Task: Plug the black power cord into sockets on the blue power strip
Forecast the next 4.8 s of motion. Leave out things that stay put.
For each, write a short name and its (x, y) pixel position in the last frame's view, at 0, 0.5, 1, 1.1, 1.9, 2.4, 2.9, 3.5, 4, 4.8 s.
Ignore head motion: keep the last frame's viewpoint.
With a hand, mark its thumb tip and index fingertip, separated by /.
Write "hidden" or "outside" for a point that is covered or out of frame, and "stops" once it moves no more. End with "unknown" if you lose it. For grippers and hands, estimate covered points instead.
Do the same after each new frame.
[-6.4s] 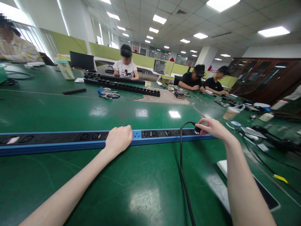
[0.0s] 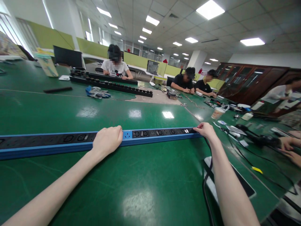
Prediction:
black power cord: (210, 169) (210, 167) (215, 169) (215, 169) (212, 170) (214, 171) (213, 171) (211, 174) (220, 164) (216, 163)
right hand: (194, 129)/(198, 129) (195, 127)/(199, 129) (204, 125)/(208, 126) (201, 126)/(205, 127) (199, 128)/(202, 129) (198, 128)/(202, 129) (199, 128)/(203, 129) (199, 128)/(203, 129) (213, 121)/(217, 123) (207, 128)/(208, 128)

